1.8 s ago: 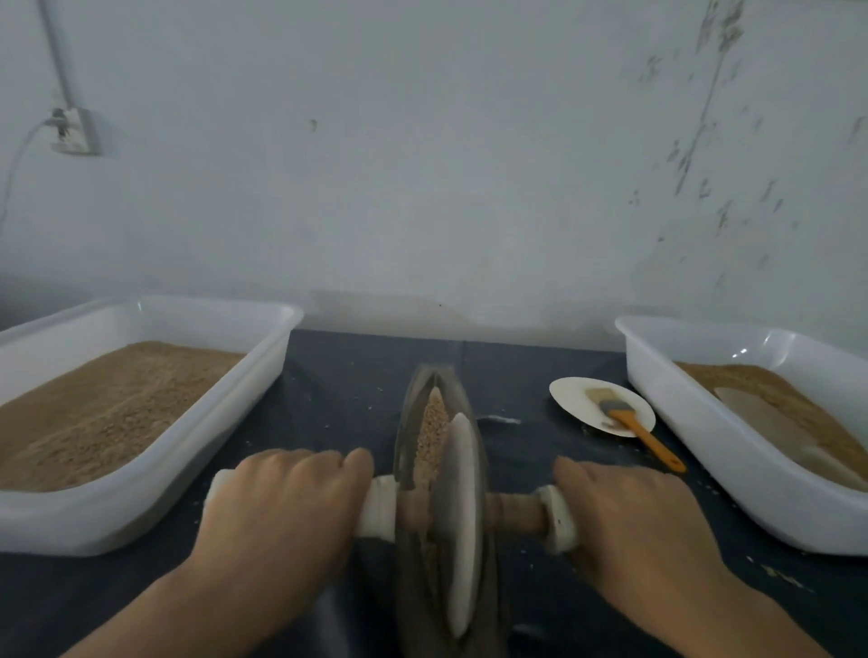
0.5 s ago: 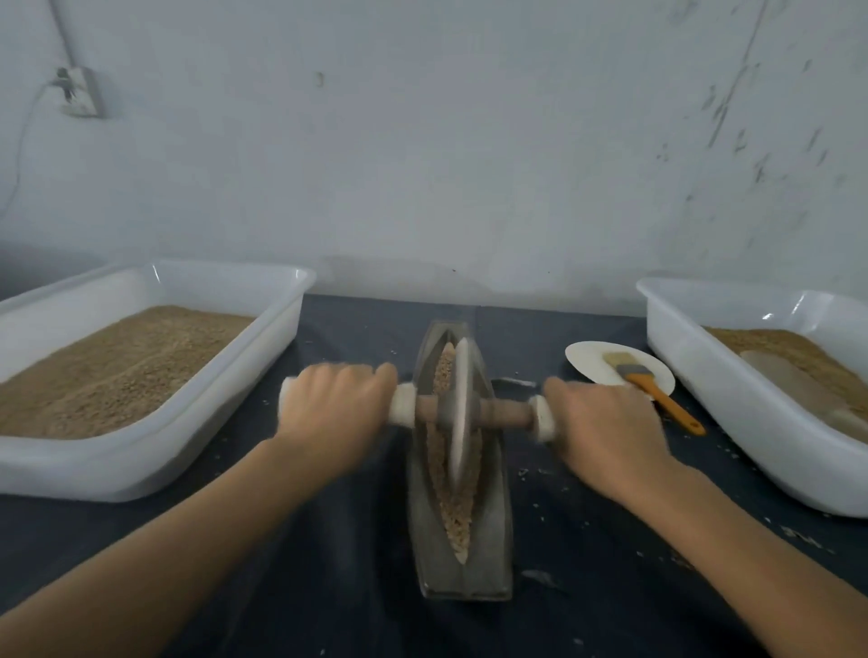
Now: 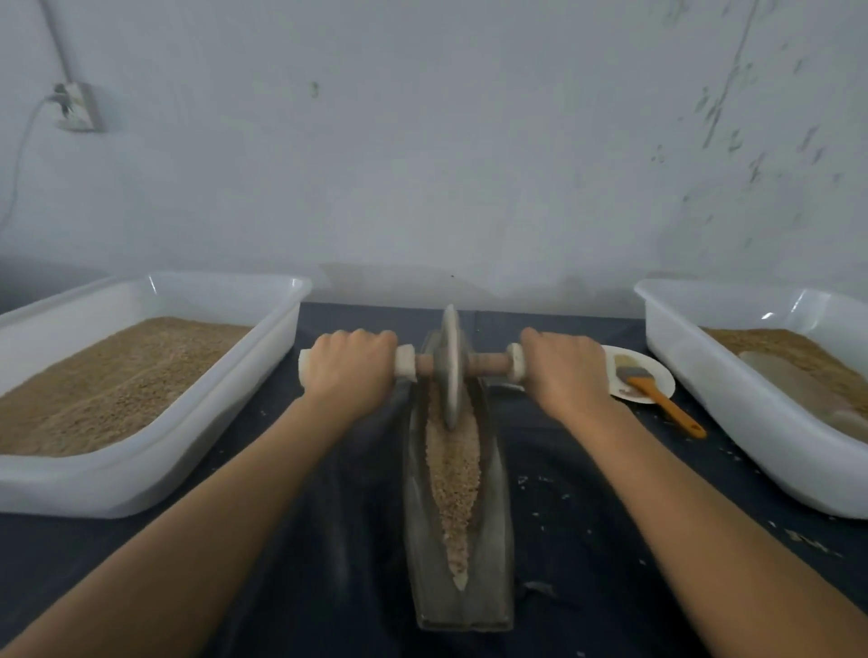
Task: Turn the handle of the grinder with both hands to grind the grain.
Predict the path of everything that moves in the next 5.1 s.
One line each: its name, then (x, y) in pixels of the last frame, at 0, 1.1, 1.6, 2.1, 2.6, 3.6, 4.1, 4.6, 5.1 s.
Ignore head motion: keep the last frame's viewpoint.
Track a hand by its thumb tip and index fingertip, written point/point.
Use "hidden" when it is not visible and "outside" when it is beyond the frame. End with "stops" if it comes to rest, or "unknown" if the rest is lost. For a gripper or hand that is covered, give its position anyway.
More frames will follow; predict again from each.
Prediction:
metal grinding wheel with white handles: (452, 365) (455, 466) (440, 380) (450, 386) (488, 469) (459, 374) (466, 460) (445, 414) (434, 368)
left hand: (388, 362)/(380, 359) (341, 520)/(351, 466) (386, 388)/(370, 386) (384, 387)/(373, 384) (330, 515)/(355, 466) (384, 366)/(380, 357) (342, 512)/(359, 460) (379, 433)/(363, 416) (388, 378)/(371, 373)
right hand: (527, 367)/(530, 357) (613, 507)/(589, 463) (526, 372)/(521, 356) (525, 388)/(531, 370) (556, 490)/(573, 473) (512, 375)/(525, 370) (569, 503)/(566, 462) (530, 417)/(523, 394) (503, 359)/(501, 341)

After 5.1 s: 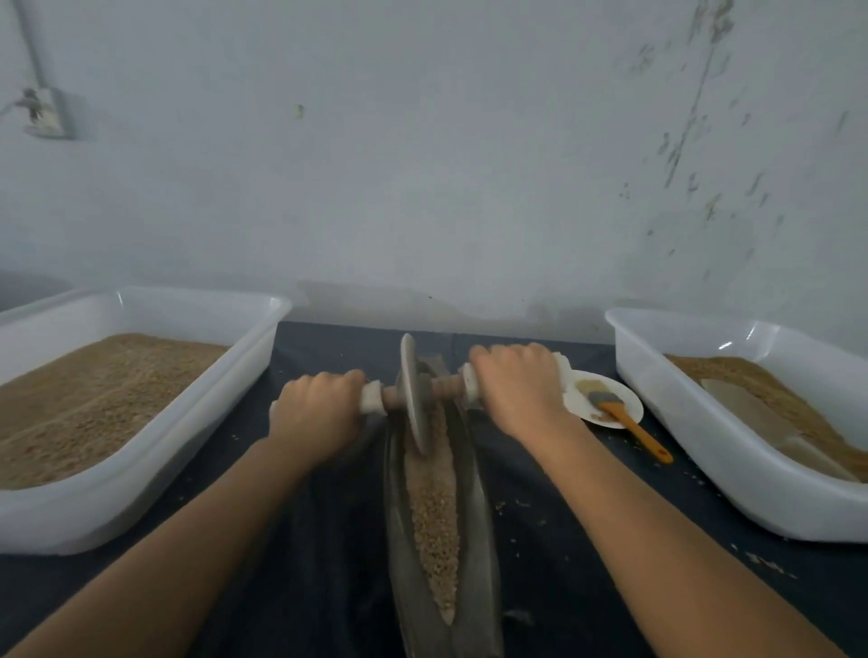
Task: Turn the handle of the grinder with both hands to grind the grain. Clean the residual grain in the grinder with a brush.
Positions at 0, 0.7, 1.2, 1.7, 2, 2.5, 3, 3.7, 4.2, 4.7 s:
metal grinding wheel with white handles: (414, 392) (435, 392) (441, 477) (433, 444) (420, 441) (412, 434) (351, 380) (363, 385) (368, 385) (383, 392)
orange-handled brush: (621, 415) (621, 415) (621, 415) (621, 415) (618, 407) (619, 387) (468, 367) (469, 383) (456, 398) (462, 403)
left hand: (366, 401)/(350, 397) (375, 386)/(367, 374) (349, 493)/(348, 467) (333, 476)/(340, 452) (341, 479)/(332, 461) (360, 484)/(342, 474) (337, 439)/(334, 447) (348, 442)/(344, 437) (348, 445)/(345, 440) (353, 445)/(347, 450)
right hand: (481, 384)/(479, 366) (490, 402)/(495, 385) (533, 510)/(527, 469) (498, 465)/(506, 431) (628, 392)/(622, 387) (643, 420)/(641, 398) (487, 369)/(468, 371) (495, 371)/(478, 381) (478, 379)/(472, 389) (481, 378)/(477, 391)

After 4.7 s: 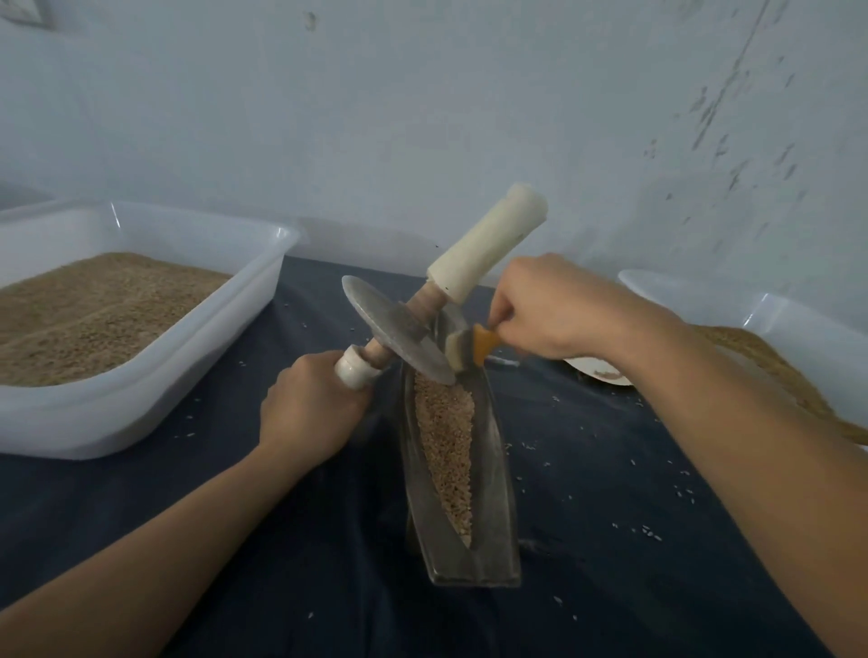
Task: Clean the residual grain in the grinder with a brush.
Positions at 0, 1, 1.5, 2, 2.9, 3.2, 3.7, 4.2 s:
metal grinding wheel with white handles: (399, 328) (401, 325) (399, 323) (399, 326) (402, 328) (396, 323) (384, 315) (375, 309)
orange-handled brush: (481, 343) (519, 449) (482, 426) (503, 433) (483, 386) (479, 414) (462, 390) (489, 312)
left hand: (365, 378)/(359, 382) (370, 381)/(359, 384) (370, 379)/(358, 383) (370, 380)/(356, 387) (368, 381)/(357, 385) (367, 380)/(356, 384) (359, 384)/(358, 364) (352, 380)/(349, 370)
right hand: (505, 319)/(498, 333) (556, 407)/(528, 404) (502, 388)/(498, 392) (495, 380)/(496, 383) (501, 352)/(496, 354) (498, 373)/(492, 377) (479, 365)/(471, 360) (510, 294)/(503, 296)

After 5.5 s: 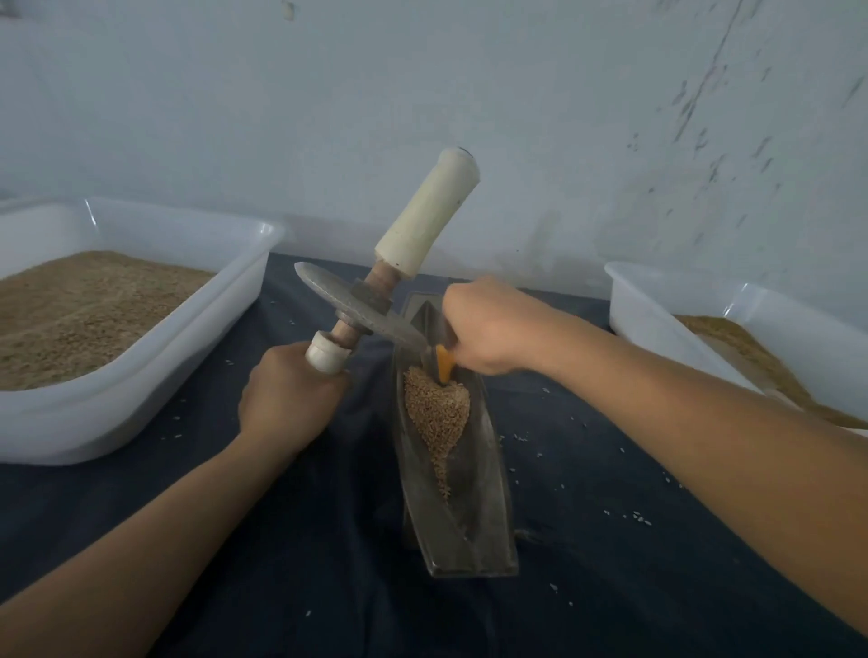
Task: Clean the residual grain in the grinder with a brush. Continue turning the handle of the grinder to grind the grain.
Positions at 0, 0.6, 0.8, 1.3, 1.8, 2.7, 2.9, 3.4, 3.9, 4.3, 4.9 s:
metal grinding wheel with white handles: (362, 305) (364, 307) (365, 308) (365, 308) (367, 310) (383, 326) (398, 340) (446, 363) (439, 336) (454, 408) (454, 393)
orange-handled brush: (443, 362) (447, 357) (459, 364) (489, 417) (481, 375) (616, 336) (608, 357) (619, 365) stops
left hand: (341, 375)/(333, 374) (344, 378)/(335, 374) (344, 377)/(342, 364) (345, 377)/(338, 369) (347, 378)/(344, 357) (354, 379)/(344, 381) (358, 381)/(351, 384) (359, 373)/(360, 359) (374, 326)/(367, 320) (352, 403)/(350, 386) (341, 400)/(349, 378)
right hand: (466, 342)/(476, 345) (484, 334)/(479, 347) (499, 342)/(492, 354) (506, 363)/(525, 366) (491, 335)/(495, 334) (635, 378)/(627, 345) (628, 354)/(629, 351) (508, 384)/(501, 351) (492, 357)/(498, 339) (529, 436)/(539, 411) (526, 426)/(538, 402)

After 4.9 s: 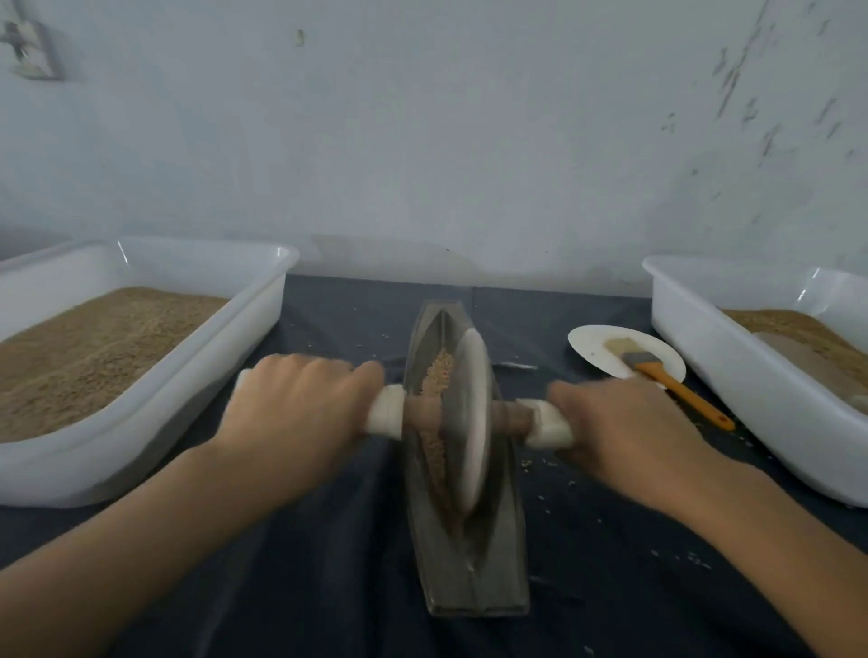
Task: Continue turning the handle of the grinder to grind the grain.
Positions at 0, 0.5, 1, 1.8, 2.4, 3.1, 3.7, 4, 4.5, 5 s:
metal grinding wheel with white handles: (469, 418) (452, 334) (456, 361) (452, 334) (458, 371) (464, 376) (460, 413) (450, 348) (452, 362) (472, 445)
left hand: (349, 429)/(351, 407) (374, 328)/(367, 321) (370, 355)/(363, 347) (378, 332)/(374, 325) (373, 376)/(370, 366) (393, 366)/(390, 351) (373, 432)/(371, 400) (387, 348)/(375, 341) (386, 362)/(375, 351) (357, 463)/(360, 424)
right hand: (555, 451)/(566, 424) (519, 345)/(525, 332) (530, 381)/(533, 362) (518, 353)/(521, 336) (525, 382)/(531, 367) (515, 392)/(530, 383) (542, 445)/(549, 414) (515, 359)/(527, 345) (521, 376)/(531, 359) (568, 507)/(572, 454)

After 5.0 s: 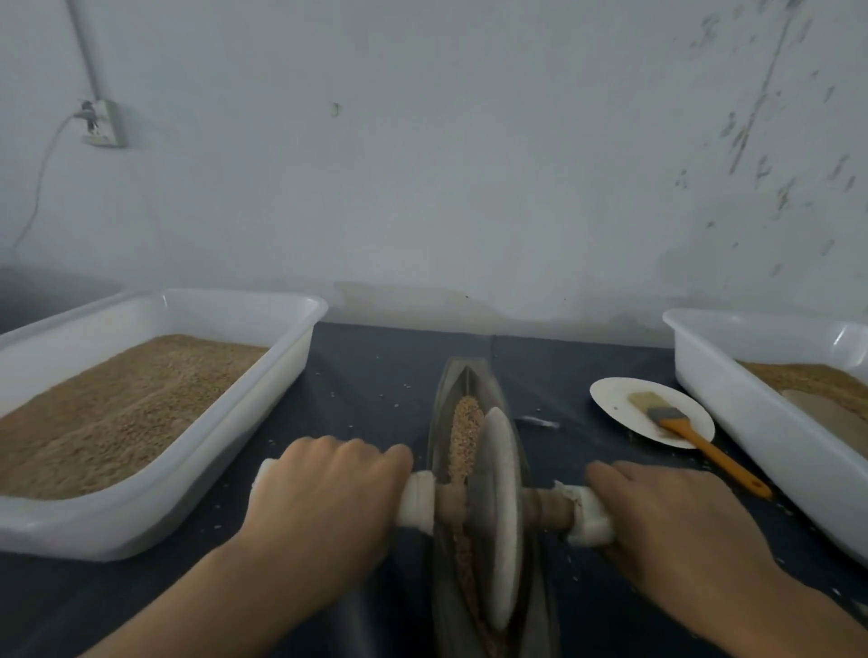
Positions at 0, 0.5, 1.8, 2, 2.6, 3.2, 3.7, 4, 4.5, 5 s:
metal grinding wheel with white handles: (496, 510) (488, 460) (475, 392) (474, 459) (465, 401) (470, 386) (488, 508) (470, 380) (499, 484) (495, 486)
left hand: (381, 525)/(387, 486) (407, 461)/(408, 438) (410, 381)/(405, 374) (401, 470)/(395, 450) (411, 402)/(396, 395) (407, 384)/(397, 379) (391, 515)/(380, 493) (404, 381)/(399, 379) (390, 487)/(394, 460) (379, 516)/(392, 474)
right hand: (597, 580)/(600, 524) (559, 499)/(576, 472) (529, 408)/(544, 394) (563, 477)/(571, 451) (533, 407)/(542, 396) (528, 406)/(541, 394) (576, 528)/(594, 500) (525, 392)/(538, 382) (573, 529)/(593, 497) (582, 520)/(596, 491)

